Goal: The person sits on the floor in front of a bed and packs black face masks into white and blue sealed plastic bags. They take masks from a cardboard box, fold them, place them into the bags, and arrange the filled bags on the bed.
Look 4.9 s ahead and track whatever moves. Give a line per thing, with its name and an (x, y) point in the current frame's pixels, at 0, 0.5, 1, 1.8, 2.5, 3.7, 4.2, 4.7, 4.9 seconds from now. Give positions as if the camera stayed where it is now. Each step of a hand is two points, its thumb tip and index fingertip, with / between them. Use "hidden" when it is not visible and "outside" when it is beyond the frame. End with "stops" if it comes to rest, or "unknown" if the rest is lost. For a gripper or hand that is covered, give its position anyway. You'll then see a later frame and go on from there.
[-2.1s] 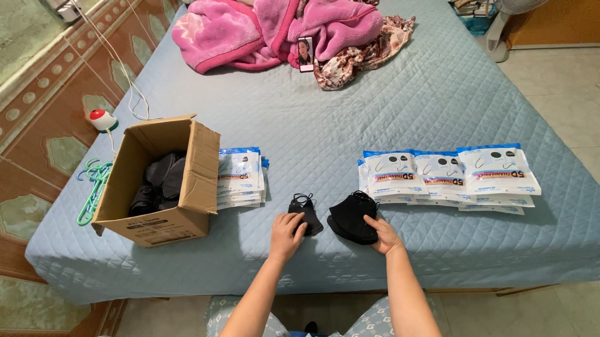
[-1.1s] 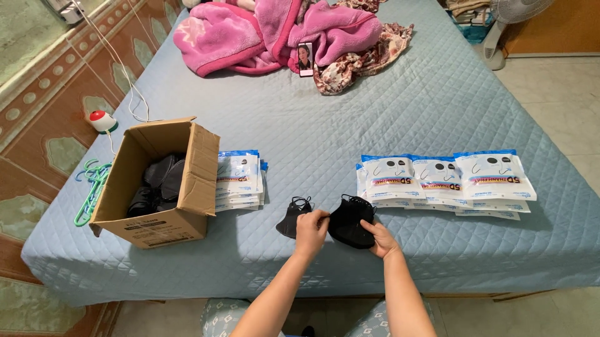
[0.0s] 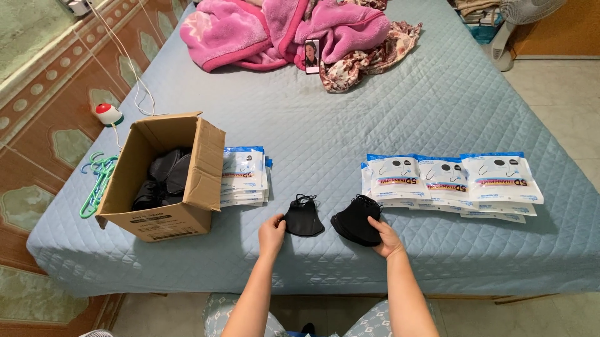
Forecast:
black face mask: (356, 221) (356, 221) (356, 221) (356, 221) (356, 221) (305, 213) (304, 219) stops
left hand: (281, 222)/(281, 216) (300, 228)/(294, 211) (306, 236)/(299, 219) (307, 231)/(297, 214) (342, 224)/(335, 211) (287, 217)/(288, 209) (287, 223)/(286, 216) (305, 234)/(297, 212) (306, 238)/(297, 214)

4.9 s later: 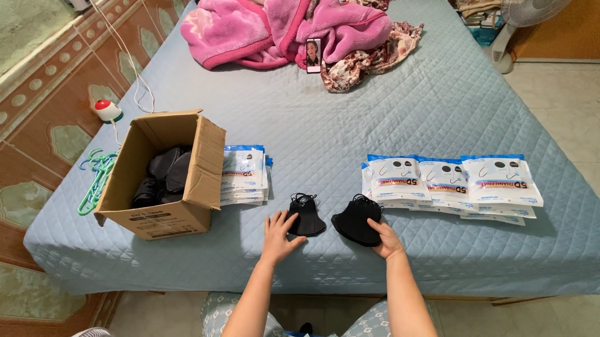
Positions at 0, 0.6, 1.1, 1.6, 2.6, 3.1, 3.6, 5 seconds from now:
left hand: (306, 237)/(298, 212) (306, 235)/(298, 216) (306, 235)/(299, 216) (307, 234)/(299, 216) (307, 234)/(299, 216) (307, 233)/(299, 215) (307, 234)/(299, 215) (342, 226)/(335, 214)

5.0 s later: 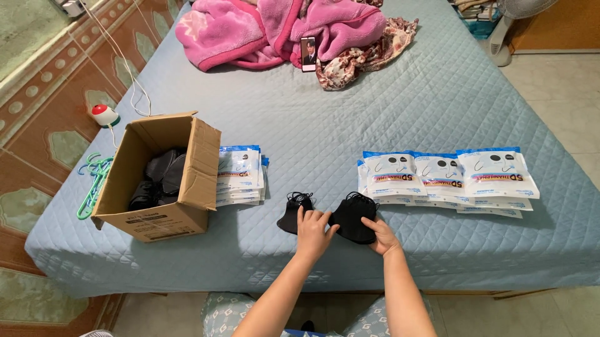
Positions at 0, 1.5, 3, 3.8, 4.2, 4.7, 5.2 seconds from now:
black face mask: (353, 218) (300, 215) (295, 218) stops
left hand: (337, 225)/(330, 214) (281, 220)/(282, 212) (301, 236)/(288, 209) (301, 234)/(292, 213) (308, 222)/(299, 208) (340, 227)/(331, 211) (345, 225)/(341, 216)

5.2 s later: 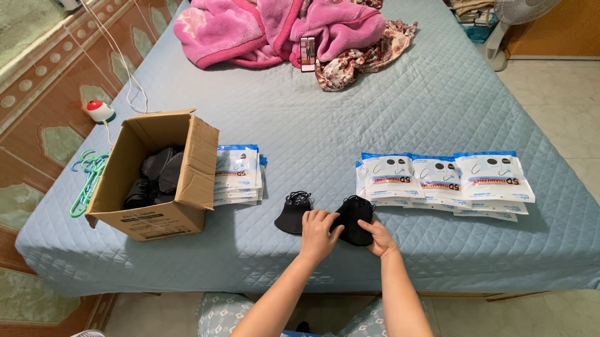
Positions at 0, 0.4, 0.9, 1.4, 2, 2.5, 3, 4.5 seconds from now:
black face mask: (352, 221) (349, 219) (301, 205) (297, 219) stops
left hand: (342, 225)/(339, 216) (328, 226)/(330, 223) (282, 212)/(284, 204) (276, 224)/(277, 215) (300, 229)/(298, 211) (309, 236)/(302, 214) (310, 236)/(301, 213) (333, 226)/(326, 213)

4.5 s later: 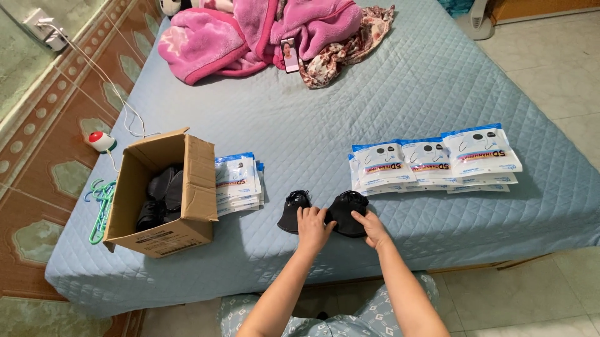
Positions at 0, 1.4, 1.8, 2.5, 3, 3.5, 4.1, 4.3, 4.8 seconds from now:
black face mask: (348, 214) (298, 211) (301, 218) stops
black face mask: hidden (350, 215) (350, 215) (350, 215) (350, 215) (350, 215) (350, 215) (354, 214) (332, 208)
left hand: (334, 222)/(325, 210) (284, 214)/(284, 205) (284, 219)/(285, 211) (302, 227)/(288, 208) (307, 235)/(290, 207) (301, 216)/(294, 204) (341, 219)/(327, 209) (338, 220)/(328, 211) (316, 213)/(315, 208)
right hand: (352, 211)/(350, 204) (356, 209)/(353, 204) (358, 210)/(356, 205) (357, 211)/(355, 206) (365, 210)/(366, 205) (359, 210)/(363, 210) (358, 210)/(362, 213) (359, 210)/(363, 210) (359, 209)/(363, 207)

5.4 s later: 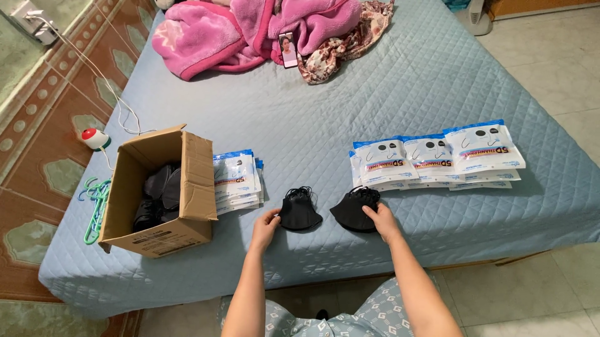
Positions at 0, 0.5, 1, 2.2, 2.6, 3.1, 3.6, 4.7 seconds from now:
black face mask: (354, 211) (354, 211) (354, 211) (354, 211) (354, 211) (354, 211) (348, 211) (302, 214)
left hand: (281, 218)/(282, 209) (281, 218)/(284, 209) (302, 231)/(284, 201) (304, 226)/(306, 217) (309, 223)/(307, 215) (339, 220)/(329, 210) (329, 219)/(329, 216) (281, 220)/(284, 213)

